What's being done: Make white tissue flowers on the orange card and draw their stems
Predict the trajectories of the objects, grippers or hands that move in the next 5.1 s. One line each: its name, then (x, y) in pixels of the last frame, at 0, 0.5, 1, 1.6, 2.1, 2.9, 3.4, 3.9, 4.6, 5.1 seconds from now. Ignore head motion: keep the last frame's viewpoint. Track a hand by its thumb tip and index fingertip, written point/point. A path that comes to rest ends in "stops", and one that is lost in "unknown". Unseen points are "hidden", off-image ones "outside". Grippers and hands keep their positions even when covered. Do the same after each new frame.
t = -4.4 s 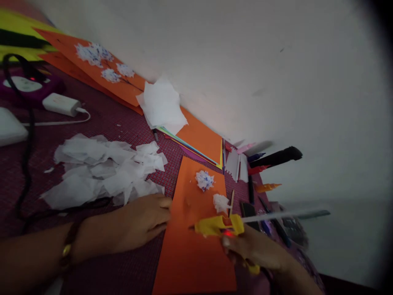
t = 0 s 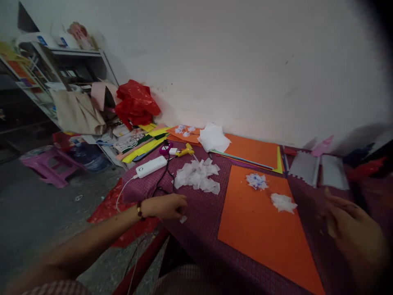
wooden stick: hidden (285, 215) (286, 208) (290, 220) (280, 208) (276, 207) (277, 207) (296, 201) (273, 191) (268, 198)
small white tissue piece: (183, 219) (251, 197) (261, 195) (238, 169) (244, 179) (255, 195) (255, 191) (229, 163) (244, 175) (253, 183)
left hand: (184, 218)/(182, 216) (245, 199)/(244, 197) (251, 199)/(247, 200) (242, 171)/(237, 174) (248, 180)/(240, 178) (255, 196)/(250, 198) (256, 188)/(252, 189) (230, 163)/(224, 164) (246, 177)/(242, 178) (251, 181)/(251, 175)

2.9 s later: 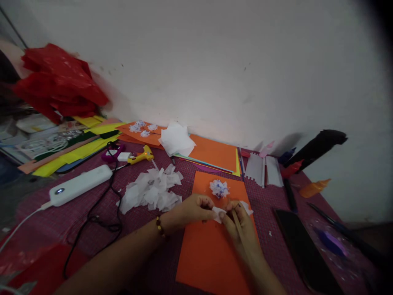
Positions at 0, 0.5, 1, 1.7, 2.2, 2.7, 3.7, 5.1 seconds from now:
wooden stick: (238, 226) (239, 229) (255, 216) (235, 209) (230, 214) (235, 197) (221, 186) (226, 186)
small white tissue piece: (218, 214) (218, 210) (191, 177) (207, 190) (216, 198) (206, 193) (206, 199) (204, 201)
left hand: (218, 215)/(213, 217) (218, 205)/(215, 205) (192, 176)/(186, 176) (209, 191)/(205, 192) (214, 195)/(214, 187) (203, 193)/(201, 196) (203, 199)/(200, 201) (197, 199)/(198, 200)
right hand: (220, 214)/(228, 212) (223, 210)/(230, 210) (235, 205)/(225, 204) (223, 196)/(224, 196) (218, 200)/(223, 198) (230, 193)/(222, 186) (214, 188)/(213, 191) (220, 187)/(219, 192)

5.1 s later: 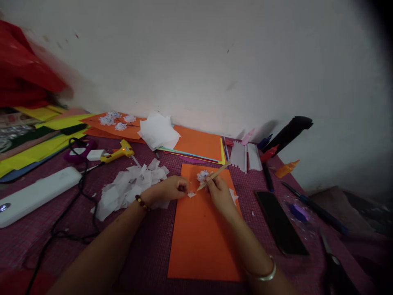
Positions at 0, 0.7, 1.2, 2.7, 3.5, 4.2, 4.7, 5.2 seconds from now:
wooden stick: (213, 176) (217, 183) (226, 187) (210, 199) (216, 197) (228, 198) (226, 193) (228, 194)
white tissue piece: hidden hidden hidden (184, 187) (193, 191) (210, 194) (216, 196) (216, 195)
left hand: (184, 193)/(186, 194) (158, 179)/(165, 176) (159, 178)/(166, 177) (182, 186)/(178, 184) (185, 189)/(177, 187) (206, 194)/(211, 184) (201, 194)/(209, 194) (203, 192)/(205, 196)
right hand: (207, 178)/(206, 183) (208, 187)/(207, 189) (212, 185)/(207, 187) (198, 192)/(202, 189) (199, 193)/(205, 191) (212, 194)/(218, 191) (216, 194)/(221, 190) (215, 195)/(219, 192)

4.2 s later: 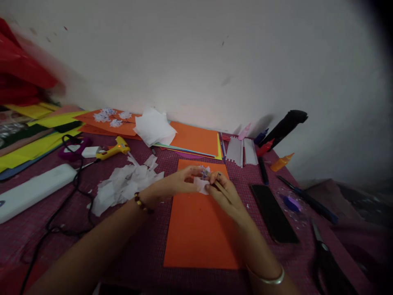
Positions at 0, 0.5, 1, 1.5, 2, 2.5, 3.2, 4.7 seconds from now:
wooden stick: (222, 190) (221, 186) (223, 187) (232, 182) (219, 184) (215, 183) (212, 183) (221, 183)
white tissue piece: (202, 186) (208, 188) (206, 187) (200, 190) (198, 194) (191, 189) stops
left hand: (201, 187)/(206, 177) (196, 188)/(204, 188) (198, 186)/(200, 190) (194, 186)/(193, 191) (193, 187)/(196, 192) (179, 180)/(181, 183) (179, 180)/(180, 184) (162, 181)/(164, 182)
right hand: (207, 187)/(213, 184) (211, 187)/(216, 184) (210, 188)/(214, 185) (222, 174)/(214, 183) (208, 179)/(210, 185) (204, 181)/(207, 185) (200, 181)/(203, 185) (213, 177)/(211, 183)

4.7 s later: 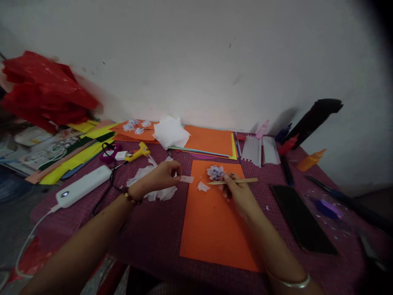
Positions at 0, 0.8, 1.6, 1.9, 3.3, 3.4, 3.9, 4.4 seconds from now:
wooden stick: (233, 181) (223, 185) (191, 224) (229, 197) (203, 163) stops
narrow white tissue strip: (187, 179) (194, 191) (195, 190) (197, 187) (200, 182) (198, 183) (196, 183) (195, 186)
left hand: (177, 179)/(179, 180) (191, 184)/(196, 189) (189, 184)/(195, 186) (190, 183)/(190, 185) (194, 185)/(194, 191) (194, 181)/(193, 187) (190, 188)/(192, 189) (191, 181)/(191, 187)
right hand: (224, 175)/(224, 181) (215, 184)/(213, 183) (193, 215)/(186, 212) (216, 189)/(212, 190) (199, 166)/(200, 175) (199, 167)/(201, 175) (203, 164)/(202, 171) (200, 167)/(200, 175)

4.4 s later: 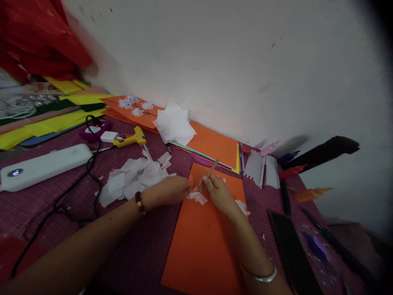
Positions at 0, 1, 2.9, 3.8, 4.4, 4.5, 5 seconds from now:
wooden stick: (209, 174) (219, 173) (241, 207) (230, 204) (239, 209) (236, 208) (231, 207)
white tissue piece: hidden hidden (179, 152) (197, 202) (205, 211) (206, 210) (201, 202)
left hand: (189, 190)/(188, 196) (168, 161)/(171, 164) (183, 158)/(180, 160) (197, 200)/(192, 199) (201, 204)/(196, 207) (203, 202)/(196, 206) (195, 188)/(193, 190)
right hand: (204, 177)/(201, 185) (218, 169)/(214, 176) (231, 202)/(225, 205) (220, 199)/(212, 207) (230, 204)/(226, 215) (226, 205)/(222, 218) (222, 203)/(216, 214)

